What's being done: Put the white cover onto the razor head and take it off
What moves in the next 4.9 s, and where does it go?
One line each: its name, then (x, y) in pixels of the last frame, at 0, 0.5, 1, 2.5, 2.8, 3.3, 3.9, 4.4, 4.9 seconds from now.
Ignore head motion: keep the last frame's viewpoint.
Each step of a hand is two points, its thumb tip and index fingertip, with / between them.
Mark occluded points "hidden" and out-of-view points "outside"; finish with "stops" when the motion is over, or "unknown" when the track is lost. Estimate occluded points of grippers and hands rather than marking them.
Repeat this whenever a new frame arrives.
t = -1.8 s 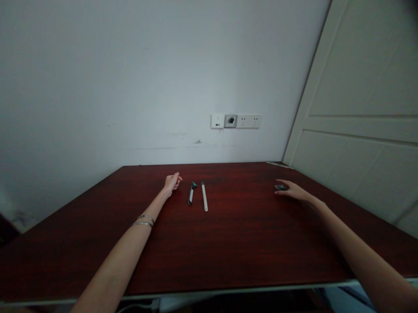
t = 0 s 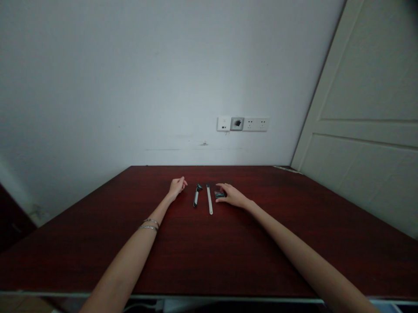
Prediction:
gray and black razor handle: (197, 197) (197, 197) (197, 197) (196, 191) (201, 187) (207, 185) (216, 189) (215, 193) (213, 195)
green razor blade cartridge: (200, 187) (200, 187) (200, 187) (199, 181) (204, 174) (209, 170) (212, 173) (211, 179) (208, 181)
left hand: (184, 178)/(186, 185) (184, 178)/(186, 185) (185, 178)/(187, 187) (197, 189)/(195, 194) (204, 183)/(200, 190) (210, 181)/(208, 188) (195, 172)/(206, 179) (201, 172)/(213, 174) (202, 173)/(215, 176)
right hand: (217, 201)/(215, 185) (216, 202)/(216, 187) (219, 194)/(217, 185) (227, 185)/(224, 184) (219, 181)/(216, 183) (208, 178)/(207, 181) (211, 176)/(213, 182) (213, 178)/(212, 189) (210, 182)/(210, 192)

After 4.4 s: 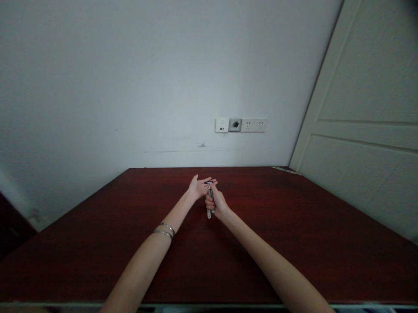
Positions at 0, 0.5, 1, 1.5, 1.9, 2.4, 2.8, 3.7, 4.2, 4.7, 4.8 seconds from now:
gray and black razor handle: (212, 197) (210, 199) (210, 199) (211, 198) (213, 193) (214, 193) (213, 187) (212, 181) (204, 177) stops
white cleaning brush: (209, 212) (209, 212) (209, 212) (209, 212) (209, 212) (209, 212) (209, 212) (209, 212) (205, 202) (203, 197) (203, 197)
green razor blade cartridge: (208, 183) (205, 185) (206, 185) (203, 188) (193, 191) (195, 197) stops
left hand: (198, 175)/(211, 177) (200, 176)/(213, 179) (202, 179)/(214, 180) (202, 179)/(211, 180) (194, 181)/(200, 183) (191, 179)/(197, 183) (196, 179)/(199, 178) (213, 187)/(215, 184) (206, 180)/(205, 179) stops
right hand: (210, 182)/(209, 193) (208, 186)/(208, 196) (209, 185)/(209, 196) (210, 183)/(209, 194) (212, 179)/(209, 188) (212, 182)/(209, 187) (213, 179)/(212, 181) (222, 175)/(222, 174) (205, 199)/(207, 198) (207, 204)/(207, 197) (207, 205)/(206, 196)

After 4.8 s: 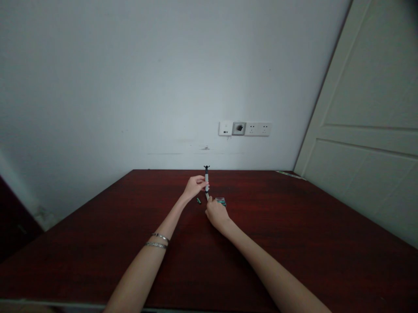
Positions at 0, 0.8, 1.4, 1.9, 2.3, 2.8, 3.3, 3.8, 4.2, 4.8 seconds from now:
gray and black razor handle: (206, 180) (204, 188) (204, 188) (204, 188) (205, 188) (204, 188) (206, 188) (206, 186) (210, 185) (210, 190)
white cleaning brush: (208, 200) (225, 174) (221, 178) (225, 178) (226, 178) (226, 178) (226, 179) (223, 180) (222, 172) (223, 182)
left hand: (209, 183)/(208, 182) (206, 189)/(208, 187) (206, 191)/(209, 187) (205, 190)/(207, 188) (205, 190)/(208, 188) (206, 189)/(209, 186) (206, 188)/(211, 184) (207, 187)/(211, 184) (211, 189)/(213, 186) (212, 194)/(213, 192)
right hand: (210, 208)/(210, 199) (237, 182)/(227, 172) (237, 185)/(224, 177) (238, 186)/(226, 177) (240, 185)/(228, 177) (241, 184)/(229, 175) (240, 184)/(228, 173) (238, 183)/(226, 174) (236, 178)/(227, 166) (238, 183)/(227, 174)

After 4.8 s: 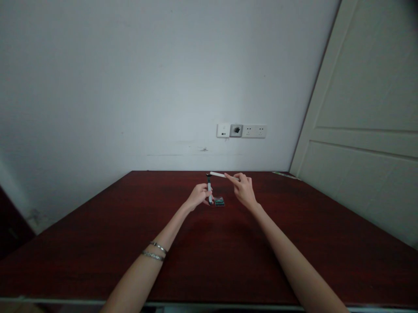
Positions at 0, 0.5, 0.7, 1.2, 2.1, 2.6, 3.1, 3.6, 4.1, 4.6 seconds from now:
right hand: (236, 182)/(226, 174) (237, 182)/(227, 174) (235, 182)/(225, 173) (234, 182)/(225, 174) (236, 181)/(226, 173) (236, 181)/(226, 173) (237, 180)/(231, 171) (226, 185)/(219, 178) (227, 185)/(221, 176) (224, 182)/(220, 186)

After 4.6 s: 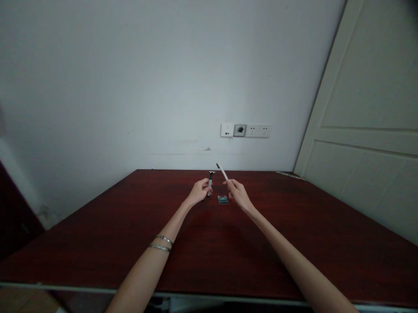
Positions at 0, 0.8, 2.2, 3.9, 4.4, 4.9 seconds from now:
white cleaning brush: (226, 177) (220, 188) (217, 191) hidden (219, 187) (219, 183)
right hand: (228, 180)/(224, 183) (219, 190)/(218, 195) (217, 193)/(217, 199) unknown

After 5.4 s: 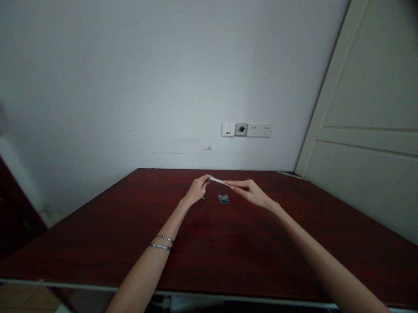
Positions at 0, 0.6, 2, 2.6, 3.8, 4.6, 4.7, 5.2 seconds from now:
gray and black razor handle: (206, 183) (207, 182) (211, 191) (211, 189) (210, 183) (212, 183) stops
white cleaning brush: (224, 183) (221, 185) (222, 176) (224, 177) (222, 203) (217, 195) (218, 191) (221, 193)
left hand: (209, 182)/(214, 180) (210, 184)/(216, 181) (213, 192)/(214, 193) (215, 192)/(215, 192) (214, 187)/(215, 185) stops
right hand: (232, 188)/(224, 182) (231, 190)/(222, 182) (225, 182)/(219, 176) (227, 182)/(222, 176) (220, 187)/(219, 195) (216, 183)/(215, 191) stops

